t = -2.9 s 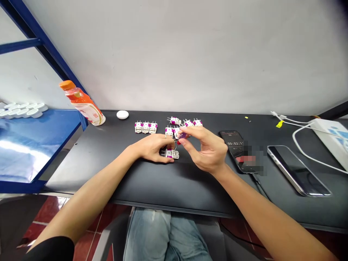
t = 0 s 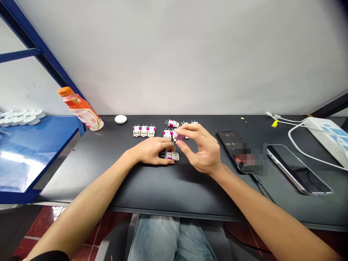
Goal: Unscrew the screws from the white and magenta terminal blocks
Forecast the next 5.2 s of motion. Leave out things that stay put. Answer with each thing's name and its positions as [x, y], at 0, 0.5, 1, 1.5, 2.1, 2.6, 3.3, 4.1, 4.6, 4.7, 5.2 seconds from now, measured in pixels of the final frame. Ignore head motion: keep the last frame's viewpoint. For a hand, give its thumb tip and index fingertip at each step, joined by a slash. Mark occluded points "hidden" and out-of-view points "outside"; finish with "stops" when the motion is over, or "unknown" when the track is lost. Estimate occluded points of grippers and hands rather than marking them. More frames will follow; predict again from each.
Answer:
left hand: [174, 163]/[172, 154] [175, 166]/[172, 155] [172, 154]/[171, 154] [172, 153]/[171, 154] [169, 140]/[175, 136] [172, 150]/[171, 149] [169, 153]/[166, 154] [170, 163]/[166, 154] [170, 161]/[165, 154] stops
right hand: [179, 140]/[172, 132] [178, 139]/[174, 130] [183, 139]/[177, 131] [184, 139]/[180, 130] [186, 138]/[183, 128] [183, 143]/[177, 135] [174, 145]/[171, 141] [174, 145]/[169, 138] stops

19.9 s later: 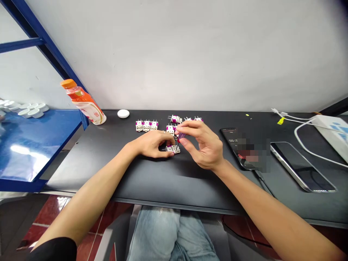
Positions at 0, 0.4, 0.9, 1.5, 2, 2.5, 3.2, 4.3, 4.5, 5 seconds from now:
white and magenta terminal block: [173, 149] [173, 150] [174, 150] [173, 149] [173, 149] [174, 149] [173, 149] [164, 145] [163, 145] [160, 128]
small purple-handled screwdriver: [179, 138] [180, 137] [180, 138] [181, 138] [182, 139] [181, 137] [187, 132] [187, 137] [185, 137] [182, 137]
left hand: [173, 155]/[171, 149] [173, 154]/[171, 149] [173, 155]/[170, 149] [172, 154]/[171, 148] [173, 154]/[171, 149] [173, 154]/[169, 149] [177, 144]/[173, 146] [168, 154]/[168, 140] [165, 151]/[166, 142] [160, 134]/[165, 123]
right hand: [181, 139]/[175, 131] [180, 139]/[176, 130] [184, 136]/[175, 124] [181, 138]/[178, 126] [183, 137]/[176, 127] [180, 139]/[174, 128] [188, 134]/[188, 122] [188, 137]/[180, 129] [185, 137]/[176, 129] [183, 138]/[175, 129]

